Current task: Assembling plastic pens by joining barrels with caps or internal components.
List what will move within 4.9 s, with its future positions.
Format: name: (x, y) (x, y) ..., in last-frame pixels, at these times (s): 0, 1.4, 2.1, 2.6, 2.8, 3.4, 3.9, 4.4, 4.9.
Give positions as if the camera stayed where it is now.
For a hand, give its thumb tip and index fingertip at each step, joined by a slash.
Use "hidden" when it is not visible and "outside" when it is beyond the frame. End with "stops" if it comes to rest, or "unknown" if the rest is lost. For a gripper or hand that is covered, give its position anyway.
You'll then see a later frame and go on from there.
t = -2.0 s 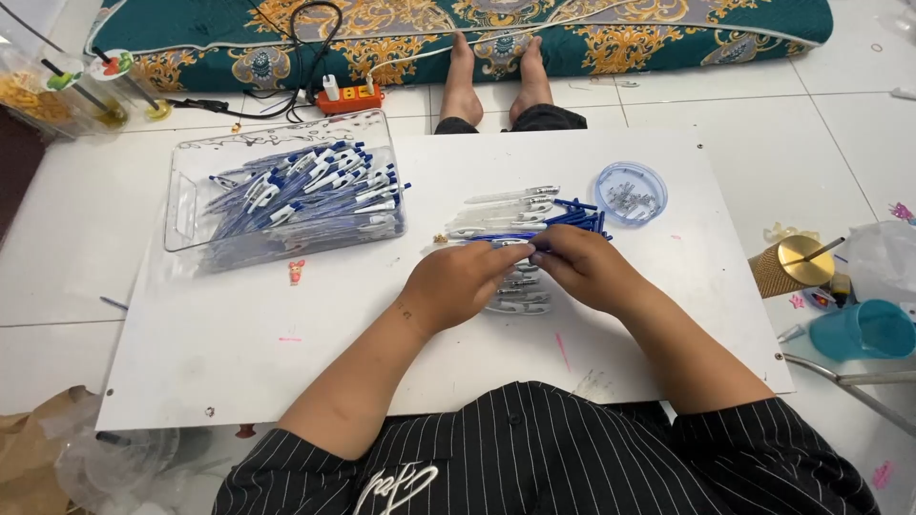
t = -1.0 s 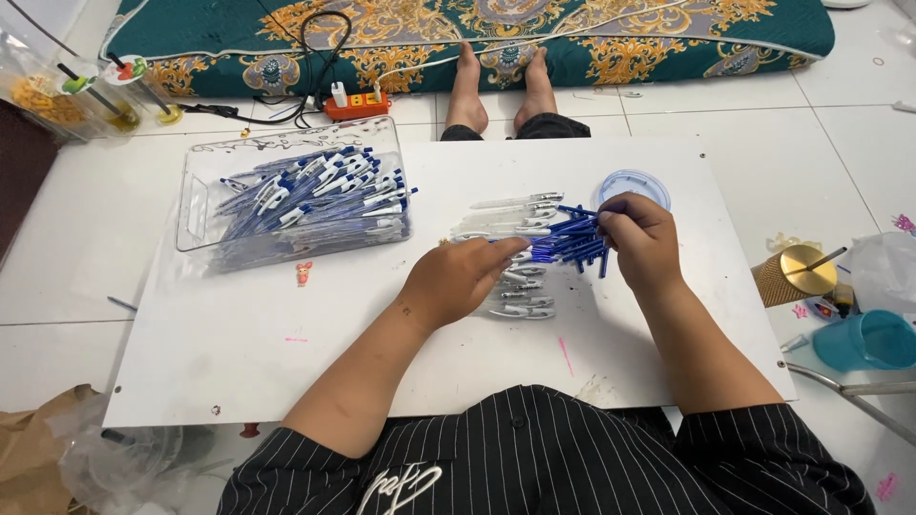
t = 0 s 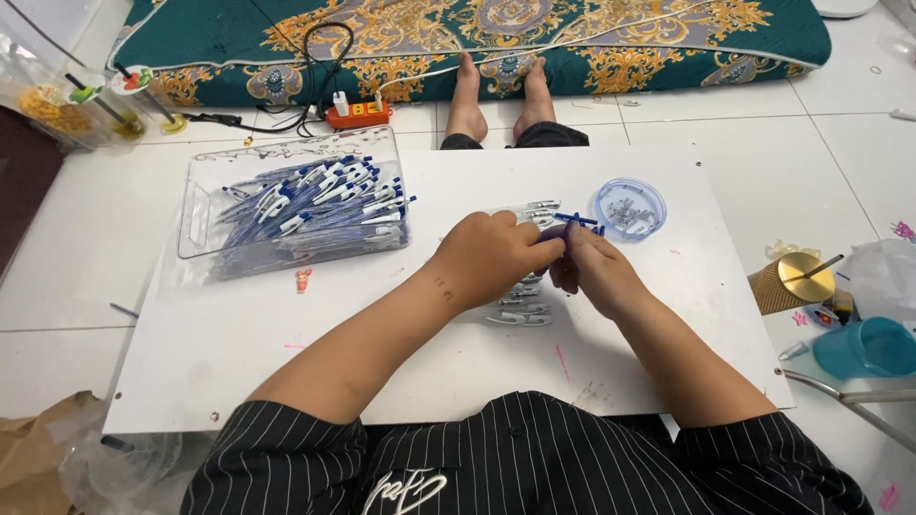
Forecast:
clear pen with white clip: (550, 246) (516, 266) (516, 259) (516, 259) (516, 259) (516, 259) hidden hidden hidden
clear pen with white clip: hidden hidden hidden hidden hidden hidden (477, 223) (530, 265) (511, 257)
left hand: (535, 251)/(549, 243) (496, 290)/(524, 279) (499, 284)/(506, 266) (341, 210)/(342, 191) (343, 210)/(343, 201) (343, 204)/(336, 196) (459, 237)/(478, 217) (518, 279)/(529, 261) (491, 259)/(517, 244)
right hand: (570, 218)/(534, 242) (627, 210)/(621, 200) (630, 206)/(636, 199) (625, 210)/(630, 204) (621, 214)/(626, 206) (622, 214)/(626, 206) (561, 246)/(557, 223) (544, 274)/(533, 284) (607, 220)/(598, 243)

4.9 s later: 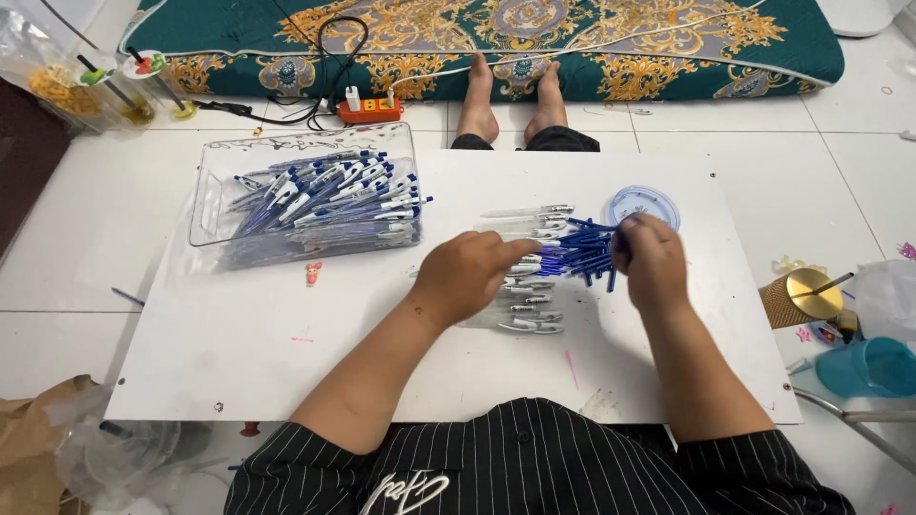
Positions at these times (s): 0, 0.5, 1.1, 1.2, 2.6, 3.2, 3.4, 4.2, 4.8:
left hand: (506, 256)/(533, 243) (497, 247)/(527, 235) (512, 261)/(541, 251) (509, 254)/(541, 244) (542, 276)/(544, 283) (524, 293)/(529, 282) (523, 295)/(529, 281) (336, 181)/(336, 169) (427, 161)/(446, 152)
right hand: (623, 223)/(612, 245) (618, 258)/(619, 245) (564, 262)/(560, 254) (592, 243)/(586, 243) (556, 251)/(530, 283) (661, 217)/(649, 188) (670, 211)/(658, 182) (644, 225)/(645, 210) (589, 232)/(582, 209)

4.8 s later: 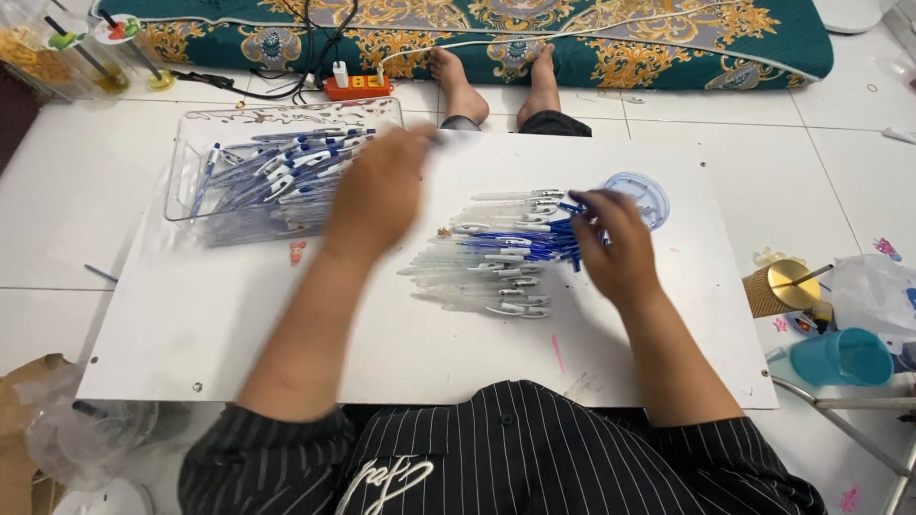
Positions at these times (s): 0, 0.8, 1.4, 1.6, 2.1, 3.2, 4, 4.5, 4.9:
clear pen with white clip: (429, 137) (520, 240) (510, 237) (516, 236) (517, 248) (497, 237) (517, 247) stops
left hand: (414, 139)/(434, 131) (500, 256)/(542, 234) (492, 254)/(536, 231) (482, 245)/(522, 221) (491, 260)/(531, 246) (506, 254)/(519, 255) (500, 273)/(523, 263) (419, 180)/(401, 159) (368, 167)/(343, 186)
right hand: (577, 216)/(571, 193) (547, 247)/(536, 250) (596, 217)/(582, 226) (605, 216)/(597, 211) (549, 263)/(535, 247) (529, 254)/(515, 247) (640, 183)/(637, 174) (630, 203)/(636, 196) (624, 205)/(632, 204)

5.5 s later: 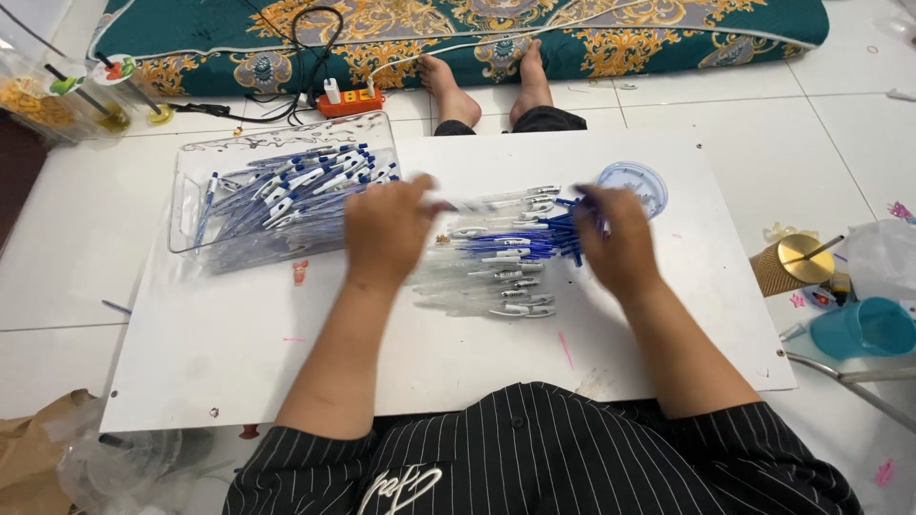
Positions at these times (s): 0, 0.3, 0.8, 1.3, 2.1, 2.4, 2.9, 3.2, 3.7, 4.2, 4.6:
clear pen with white clip: (447, 207) (511, 233) (518, 238) (525, 233) (516, 236) (488, 233) (488, 228) (467, 222) (468, 213) (502, 255) (495, 260)
left hand: (458, 193)/(429, 191) (503, 244)/(499, 220) (506, 250)/(509, 247) (500, 260)/(536, 231) (492, 257)/(524, 241) (464, 238)/(502, 217) (491, 236)/(511, 237) (496, 235)/(512, 243) (500, 239)/(507, 248) (492, 266)/(501, 253) (443, 198)/(421, 181)
right hand: (579, 208)/(577, 189) (547, 238)/(541, 232) (551, 226)/(549, 241) (560, 219)/(550, 238) (542, 238)/(534, 229) (589, 205)/(582, 199) (525, 247)/(509, 235) (522, 251)/(511, 240) (520, 259)/(508, 244) (606, 204)/(600, 191) (628, 196)/(632, 185)

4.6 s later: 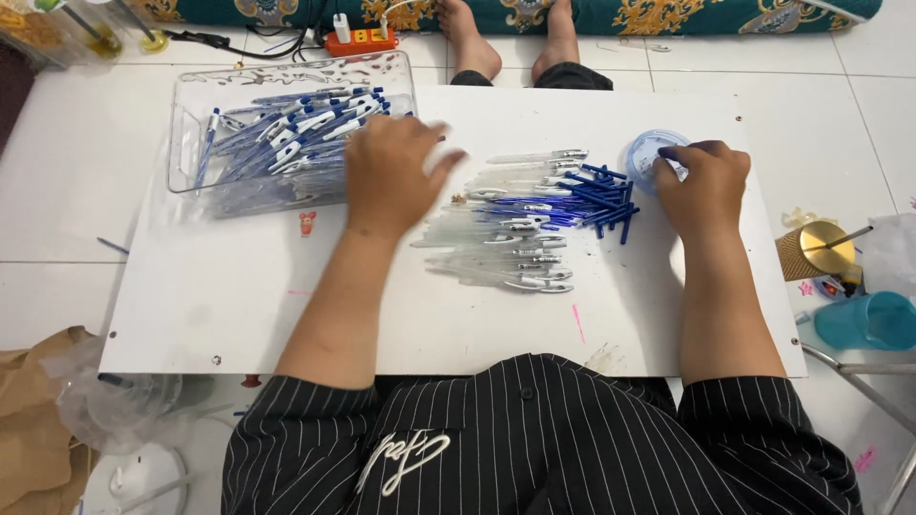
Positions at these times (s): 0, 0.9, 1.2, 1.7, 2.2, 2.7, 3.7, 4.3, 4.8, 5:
clear pen with white clip: hidden (435, 124) (537, 204) (543, 202) (497, 167) (503, 182) (497, 187) (521, 215) stops
blue pen plunger: hidden hidden (573, 203) (575, 201) (630, 157) hidden hidden hidden hidden hidden
blue ink refill: hidden hidden hidden hidden (561, 139) (548, 170) (544, 186) hidden hidden hidden
left hand: (464, 152)/(441, 131) (429, 127)/(411, 134) (529, 206)/(533, 193) (532, 214)/(556, 194) (489, 174)/(500, 154) (499, 191)/(507, 168) (488, 189)/(499, 171) (517, 218)/(518, 206) (465, 148)/(447, 131) (370, 113)/(349, 142)
right hand: (658, 165)/(664, 153) (630, 166)/(638, 139) (562, 208)/(565, 208) (577, 207)/(567, 207) (666, 153)/(651, 163) (601, 179)/(602, 154) (576, 195)/(572, 176) (641, 156)/(644, 146) (660, 169)/(670, 159) (653, 165)/(663, 162)

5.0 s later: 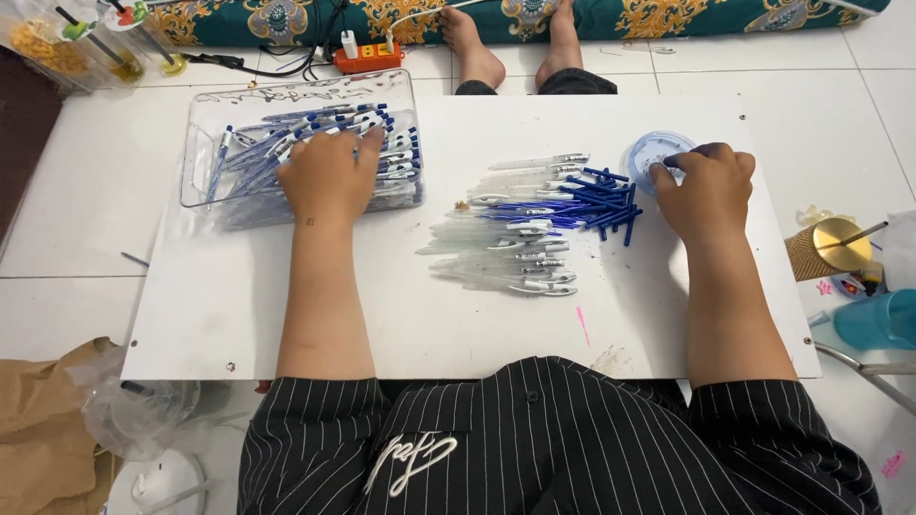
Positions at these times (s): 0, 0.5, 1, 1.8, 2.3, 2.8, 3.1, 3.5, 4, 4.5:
clear pen with white clip: hidden hidden (412, 124) (537, 209) (549, 209) (537, 204) (509, 193) (521, 199) (511, 202) (481, 182)
left hand: (378, 129)/(359, 158) (370, 126)/(344, 155) (410, 121)/(387, 133) (534, 210)/(527, 201) (535, 213)/(552, 200) (511, 214)/(559, 202) (485, 197)/(527, 181) (504, 201)/(543, 187) (513, 206)/(549, 203) (477, 189)/(522, 183)
right hand: (659, 170)/(669, 166) (665, 161)/(711, 125) (627, 166)/(642, 139) (575, 209)/(572, 212) (578, 201)/(571, 217) (590, 194)/(578, 218) (646, 167)/(635, 181) (599, 184)/(605, 166) (556, 221)/(548, 217) (630, 189)/(619, 193)

